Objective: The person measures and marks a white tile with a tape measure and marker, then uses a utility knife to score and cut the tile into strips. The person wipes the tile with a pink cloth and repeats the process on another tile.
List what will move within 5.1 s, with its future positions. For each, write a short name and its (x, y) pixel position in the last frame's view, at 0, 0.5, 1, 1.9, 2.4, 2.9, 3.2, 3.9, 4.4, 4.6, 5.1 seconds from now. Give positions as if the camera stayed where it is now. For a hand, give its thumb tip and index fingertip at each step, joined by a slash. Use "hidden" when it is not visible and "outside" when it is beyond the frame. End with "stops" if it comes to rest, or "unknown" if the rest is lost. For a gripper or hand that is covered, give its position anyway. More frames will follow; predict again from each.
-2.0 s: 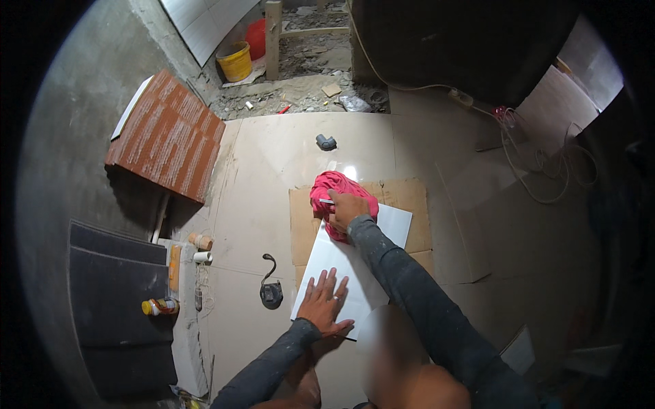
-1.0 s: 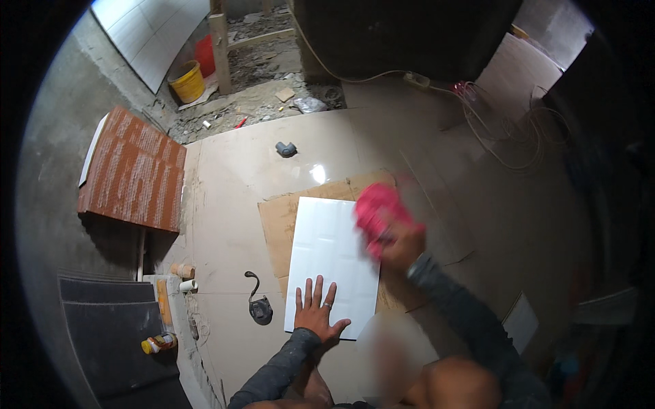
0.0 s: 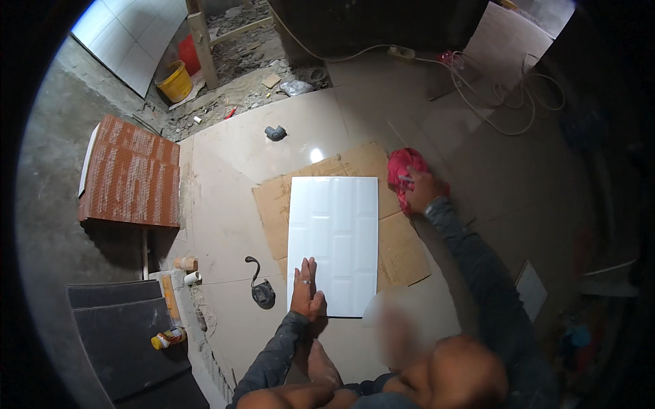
pink cloth: (406, 172) (338, 339) (332, 349) (458, 272) stops
white embossed tile: (334, 245) (334, 245) (333, 246) (333, 247) (303, 237) (333, 234) stops
black tape measure with strap: (263, 293) (263, 293) (263, 293) (263, 293) (263, 293) (263, 293) (263, 293) (268, 289) (339, 293) (360, 300) (311, 309)
thin marker pen: (407, 179) hidden hidden (377, 271) (343, 263) (386, 253) (390, 257) (398, 266) (404, 273) (397, 279) hidden
left hand: (318, 292)/(303, 259) (295, 297)/(272, 275) (282, 309)/(269, 289) (301, 282)/(281, 282) (266, 287)/(264, 291) (313, 282)/(303, 288) (320, 285)/(300, 283) (281, 295)/(264, 276) (356, 293)/(345, 285) (375, 303)/(360, 298) (323, 313)/(318, 311)
right hand: (399, 194)/(401, 175) (356, 331)/(346, 319) (339, 344)/(337, 333) (362, 278)/(376, 279) (333, 260)/(351, 265) (372, 248)/(383, 249) (379, 246)/(393, 237) (437, 287)/(445, 259) (404, 284)/(406, 269) (378, 298)/(378, 290) (410, 275)/(409, 271)

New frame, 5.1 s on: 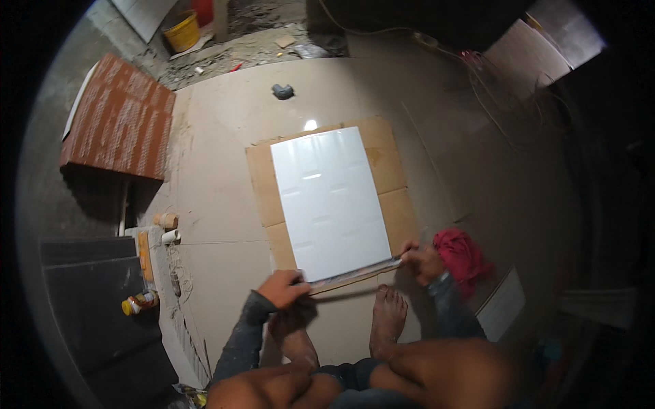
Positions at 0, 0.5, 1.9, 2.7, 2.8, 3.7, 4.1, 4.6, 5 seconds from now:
black tape measure with strap: (298, 282) (279, 282) (295, 283) stops
thin marker pen: hidden hidden (404, 256) (403, 264) (404, 263) (408, 267) (409, 269) stops
left hand: (308, 288)/(302, 285) (289, 285)/(276, 284) (299, 286)/(293, 285) (303, 285)/(293, 285) (303, 285)/(293, 284) (307, 284)/(294, 280) (307, 286)/(294, 284) stops
right hand: (402, 258)/(401, 254) (394, 259)/(398, 257) (392, 258)/(398, 261) (392, 262)/(398, 263) (392, 262)/(398, 263) (417, 274)/(421, 267) (397, 265)/(403, 262) (397, 261)/(401, 264) (403, 270)/(403, 268)

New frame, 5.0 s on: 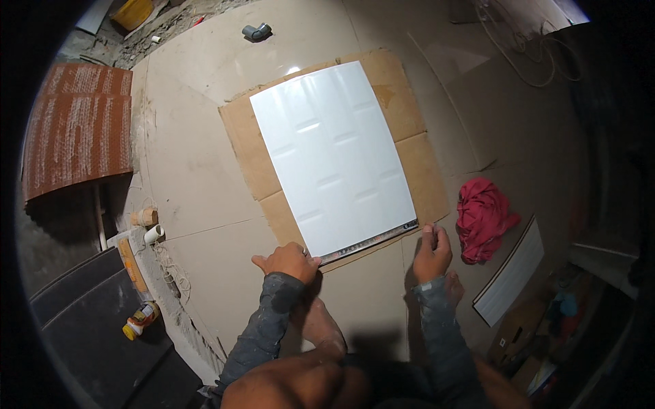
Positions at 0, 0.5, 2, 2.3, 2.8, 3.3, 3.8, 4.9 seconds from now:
thin marker pen: (434, 233) (346, 258) (345, 265) stops
right hand: (428, 229)/(426, 226) (350, 264)/(353, 262) (342, 262)/(343, 259) stops

